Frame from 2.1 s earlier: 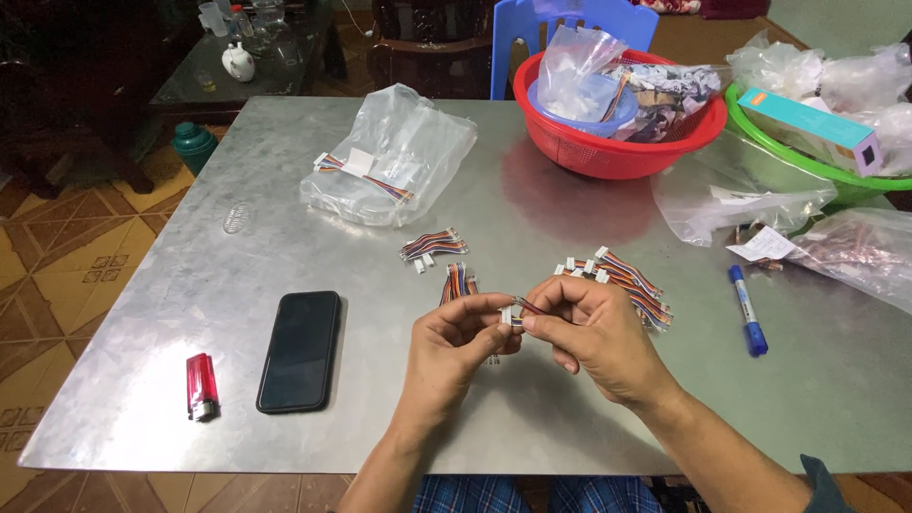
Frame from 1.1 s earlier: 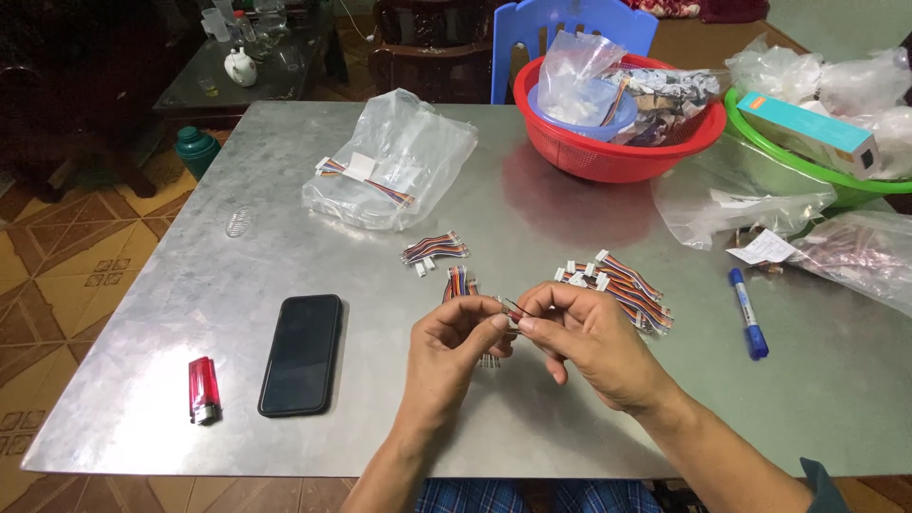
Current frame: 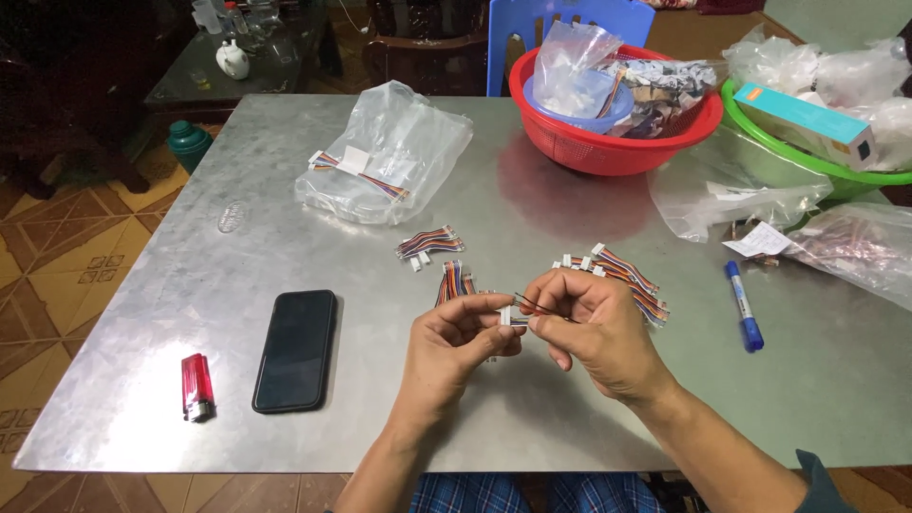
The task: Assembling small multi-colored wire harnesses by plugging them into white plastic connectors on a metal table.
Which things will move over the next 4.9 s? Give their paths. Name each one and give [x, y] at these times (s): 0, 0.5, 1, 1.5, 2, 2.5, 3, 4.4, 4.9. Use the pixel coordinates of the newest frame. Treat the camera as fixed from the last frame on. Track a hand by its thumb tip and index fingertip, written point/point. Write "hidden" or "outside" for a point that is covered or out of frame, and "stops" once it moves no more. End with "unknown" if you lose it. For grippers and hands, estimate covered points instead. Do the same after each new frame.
right hand: [530, 320]/[548, 326] [528, 318]/[539, 323] [523, 316]/[527, 321] [517, 318]/[524, 323] [511, 319]/[513, 326] [523, 314]/[530, 321] [526, 318]/[544, 325] [516, 319]/[523, 325] [523, 318]/[535, 323]

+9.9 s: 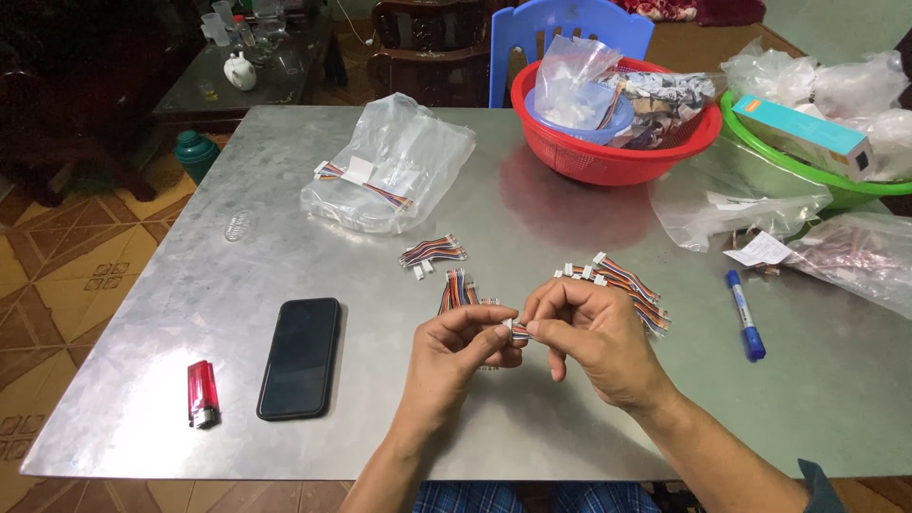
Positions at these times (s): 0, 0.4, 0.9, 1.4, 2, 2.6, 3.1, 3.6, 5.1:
multi-colored wire harness: [523, 331] [523, 328] [516, 324] [513, 323] [593, 314] hidden hidden hidden hidden
white plastic connector: [509, 329] [512, 327] [499, 321] [522, 312] [549, 303] hidden hidden hidden hidden
multi-colored wire harness: hidden hidden hidden hidden [487, 333] [479, 351] [499, 347] [510, 311] [518, 309]
left hand: [507, 328]/[515, 315] [509, 328]/[518, 315] [498, 323]/[503, 308] [497, 325]/[503, 304] [414, 320]/[437, 286] [447, 334]/[473, 312] [437, 324]/[460, 292] [517, 340]/[509, 344] [520, 342]/[515, 344]
right hand: [528, 323]/[537, 336] [522, 325]/[533, 334] [512, 330]/[522, 342] [510, 327]/[517, 345] [608, 277]/[613, 266] [505, 338]/[499, 335] [519, 349]/[520, 349] [513, 336]/[521, 339] [543, 296]/[529, 307]

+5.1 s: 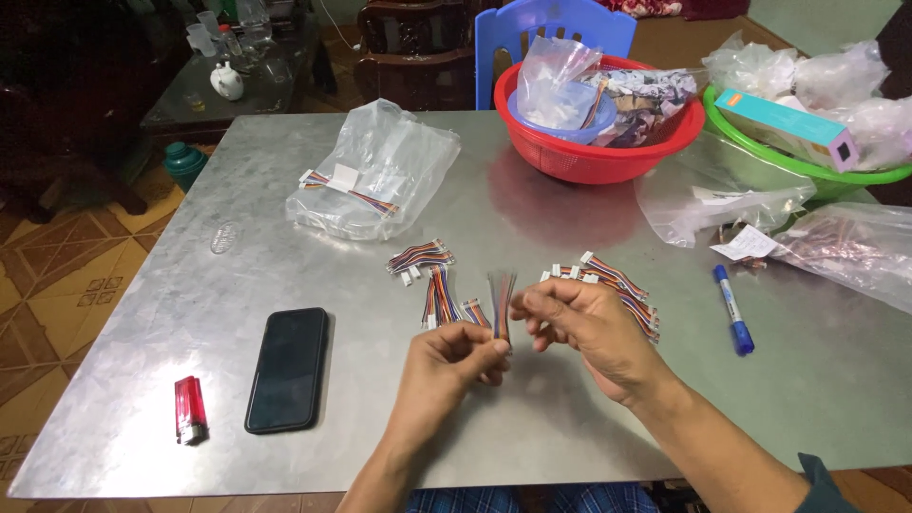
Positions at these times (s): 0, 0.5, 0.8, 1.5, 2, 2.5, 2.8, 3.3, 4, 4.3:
multi-colored wire harness: [502, 313] [500, 314] [495, 313] [498, 318] [533, 308] [544, 292] [537, 300] [538, 309] [540, 321] [539, 321]
white plastic connector: hidden hidden hidden hidden hidden [427, 353] [445, 341] [481, 317] [489, 317] [491, 317]
left hand: [506, 346]/[501, 349] [501, 342]/[497, 346] [489, 338]/[495, 345] [497, 344]/[500, 352] [451, 330]/[464, 326] [445, 350]/[438, 348] [479, 329]/[480, 329] [489, 322]/[491, 306] [486, 329]/[489, 299] [488, 331]/[491, 300]
right hand: [526, 300]/[514, 311] [502, 333]/[507, 339] [501, 328]/[501, 336] [497, 338]/[499, 331] [519, 306]/[515, 308] [527, 306]/[539, 306] [524, 318]/[536, 315] [513, 328]/[520, 319] [509, 330]/[510, 323] [510, 333]/[511, 324]

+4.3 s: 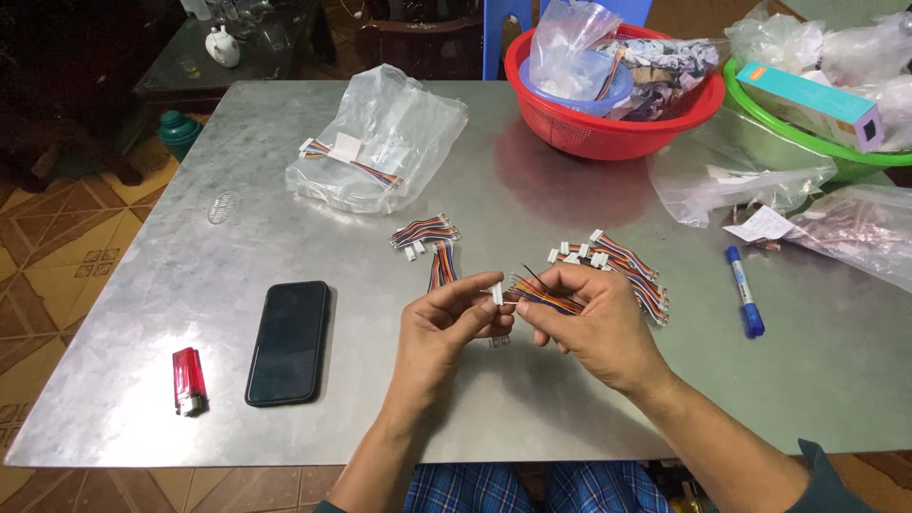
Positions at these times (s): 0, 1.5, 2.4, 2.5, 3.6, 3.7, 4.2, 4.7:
multi-colored wire harness: [549, 298] [516, 301] [531, 287] [532, 289] [530, 290] [530, 289] [526, 291] [525, 295]
left hand: [495, 308]/[498, 276] [504, 312]/[500, 289] [501, 302]/[502, 304] [499, 306]/[501, 292] [497, 306]/[502, 282] [496, 306]/[501, 281] [497, 309]/[499, 284] [499, 306]/[499, 292]

